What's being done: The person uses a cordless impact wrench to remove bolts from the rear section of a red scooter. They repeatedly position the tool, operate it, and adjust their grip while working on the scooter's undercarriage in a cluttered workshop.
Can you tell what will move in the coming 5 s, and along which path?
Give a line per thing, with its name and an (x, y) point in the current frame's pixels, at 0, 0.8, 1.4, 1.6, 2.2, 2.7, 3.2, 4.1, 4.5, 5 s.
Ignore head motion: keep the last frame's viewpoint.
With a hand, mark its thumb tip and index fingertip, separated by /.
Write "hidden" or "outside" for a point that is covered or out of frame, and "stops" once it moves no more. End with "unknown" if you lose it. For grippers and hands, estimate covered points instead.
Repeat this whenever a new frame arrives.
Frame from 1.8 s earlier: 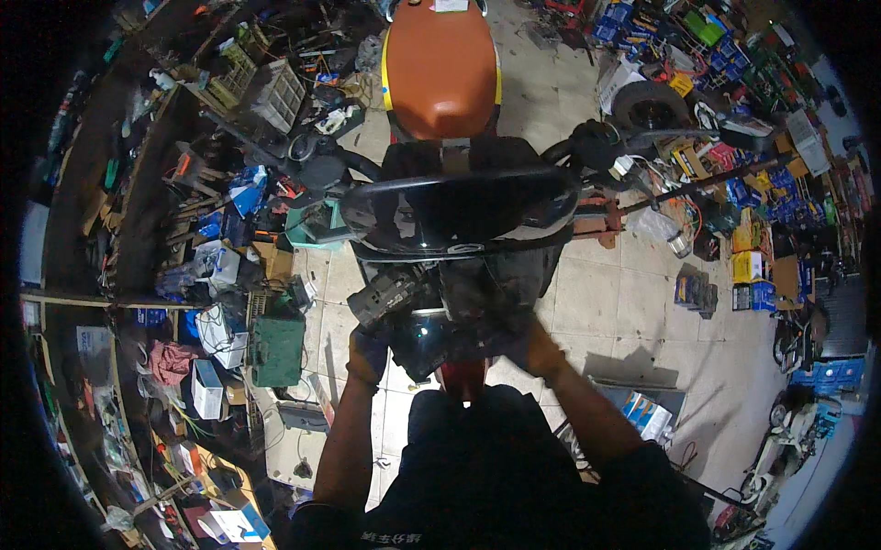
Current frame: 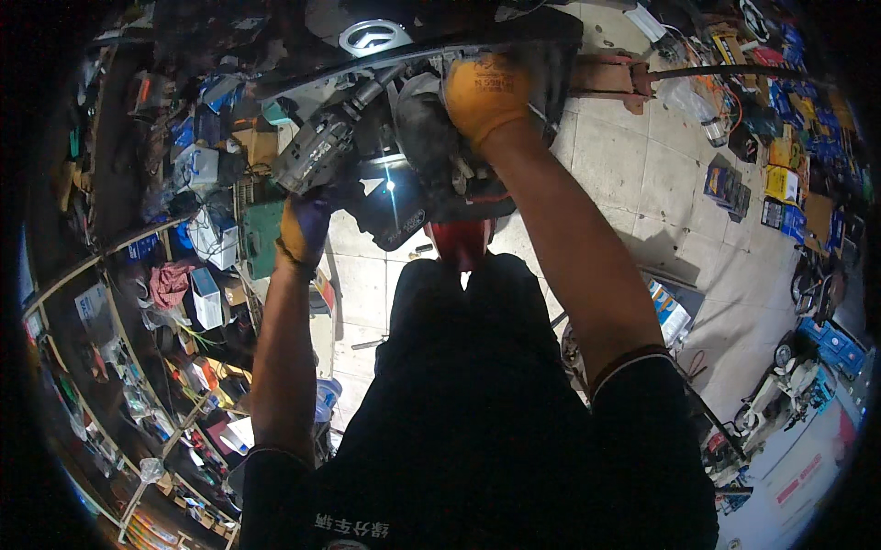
cordless impact wrench: (335, 162) (313, 170) (305, 166) (308, 166) (309, 164) (315, 160) (301, 164) (310, 154) (313, 157) (312, 161)
silver open-end wrench: hidden hidden (542, 139) (510, 157) (540, 146) (540, 141) (527, 108) (625, 140) (559, 138) hidden
right hand: (453, 81)/(459, 77) (570, 120)/(582, 95) (503, 130)/(511, 107) (475, 149)/(480, 135) (495, 145)/(500, 123) (502, 141)/(503, 113) (500, 132)/(497, 101) (581, 149)/(596, 123) (529, 187)/(536, 156) (498, 116)/(494, 104)

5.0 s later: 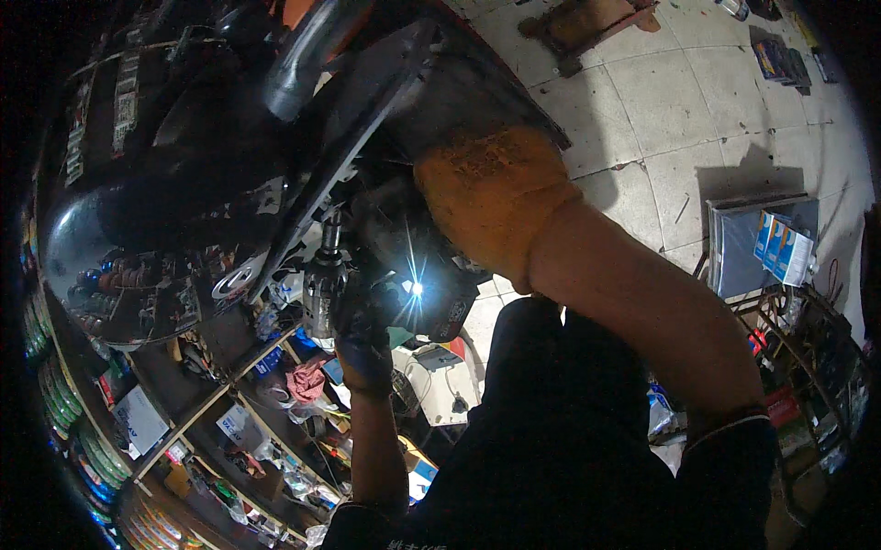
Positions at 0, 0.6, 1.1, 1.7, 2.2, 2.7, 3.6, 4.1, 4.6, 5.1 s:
cordless impact wrench: (340, 296) (344, 292) (352, 292) (365, 283) (363, 283) (370, 276) (372, 273) (370, 271) (362, 277) (350, 283)
scooter handlebar with black windscreen: (172, 234) (172, 234) (172, 234) (172, 234) (172, 234) (218, 220) (262, 190) (273, 180) (290, 166) (285, 171)
left hand: (364, 309)/(364, 284) (364, 310)/(371, 287) (358, 312)/(378, 282) (393, 318)/(394, 292) (201, 284)/(217, 255) (201, 238)/(201, 228) (209, 234)/(208, 220) (212, 228)/(211, 215) (211, 227)/(211, 214) (202, 240)/(205, 224)
right hand: (448, 196)/(440, 180) (438, 193)/(441, 189) (462, 197)/(452, 180) (391, 323)/(387, 281) (375, 314)/(366, 278) (382, 305)/(373, 268) (385, 305)/(371, 272) (384, 302)/(371, 269) (377, 310)/(365, 285) (366, 319)/(351, 281)

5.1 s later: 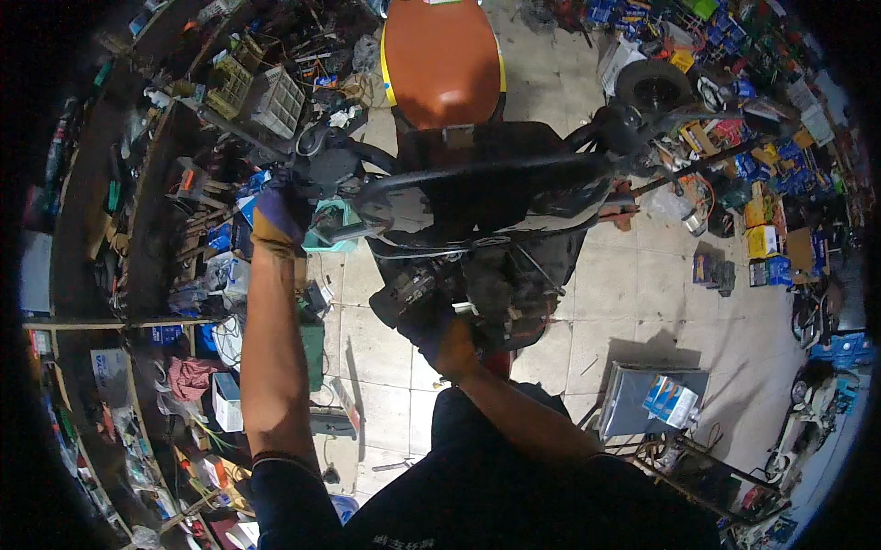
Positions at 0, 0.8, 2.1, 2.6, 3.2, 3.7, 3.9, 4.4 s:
cordless impact wrench: (410, 297) (416, 299) (367, 307) (376, 306) (381, 305) (398, 313) (403, 301) (415, 300)
left hand: (290, 170)/(303, 161) (432, 309)/(422, 293) (390, 307)/(379, 298) (399, 315)/(377, 309) (398, 333)/(389, 320) (435, 339)/(417, 314) (433, 313)/(417, 303) (427, 301)/(422, 304)
right hand: (406, 331)/(412, 296) (521, 316)/(526, 287) (525, 305)/(521, 291) (538, 300)/(527, 276) (535, 299)/(534, 279) (544, 290)/(544, 277) stops

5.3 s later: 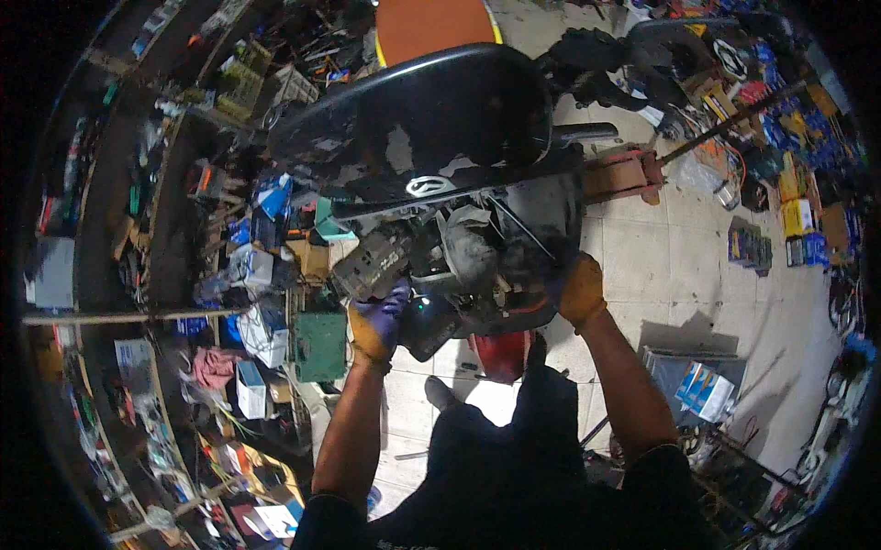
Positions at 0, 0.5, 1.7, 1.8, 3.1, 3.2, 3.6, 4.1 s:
cordless impact wrench: (380, 275) (384, 278) (385, 281) (384, 279) (385, 398) (401, 413) (483, 469) (531, 444)
silver open-end wrench: (523, 228) (515, 228) (520, 236) (520, 236) (543, 422) (501, 446) hidden hidden
left hand: (400, 288)/(396, 272) (400, 281)/(410, 282) (405, 284)/(411, 278) (401, 283)/(408, 278) (390, 420)/(403, 400) (400, 426)/(415, 402) (454, 493)/(470, 473) (394, 438)/(392, 426)
right hand: (541, 266)/(544, 243) (535, 275)/(541, 256) (542, 285)/(551, 272) (546, 286)/(555, 283) (528, 444)/(524, 421) (485, 464)/(487, 445) (460, 474)/(464, 461) (522, 440)/(524, 439)

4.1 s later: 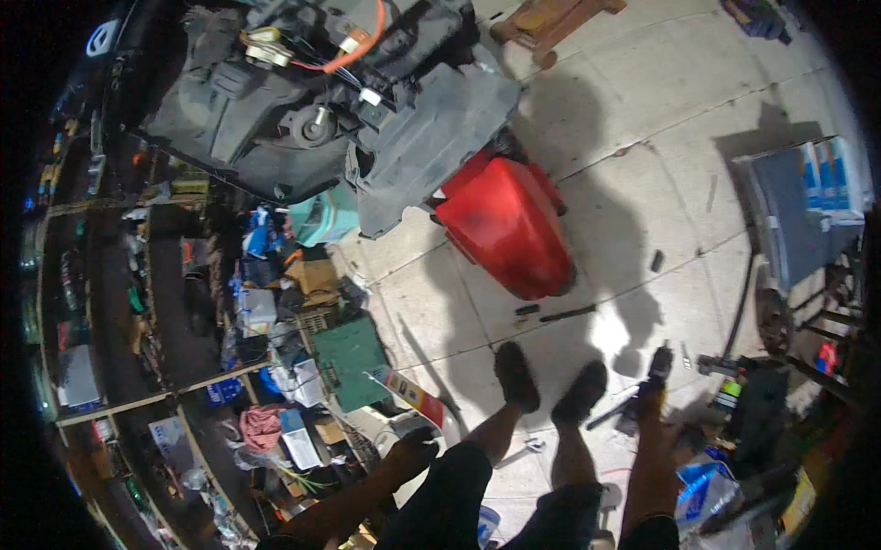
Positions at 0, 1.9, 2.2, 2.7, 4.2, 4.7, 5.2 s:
scooter handlebar with black windscreen: hidden hidden hidden (111, 51) (151, 15) (169, 12) (183, 28)
left hand: (436, 448)/(431, 433) (135, 239)/(146, 226) (89, 148)/(107, 132) (112, 148)/(111, 135) (109, 187)/(114, 177) (119, 195)/(122, 187) (128, 170)/(127, 160)
right hand: (643, 379)/(645, 376) (670, 463)/(677, 450) (668, 459)/(675, 449) (794, 402)/(794, 407) (784, 394)/(785, 376) (783, 396)/(781, 382) (774, 485)/(780, 475)

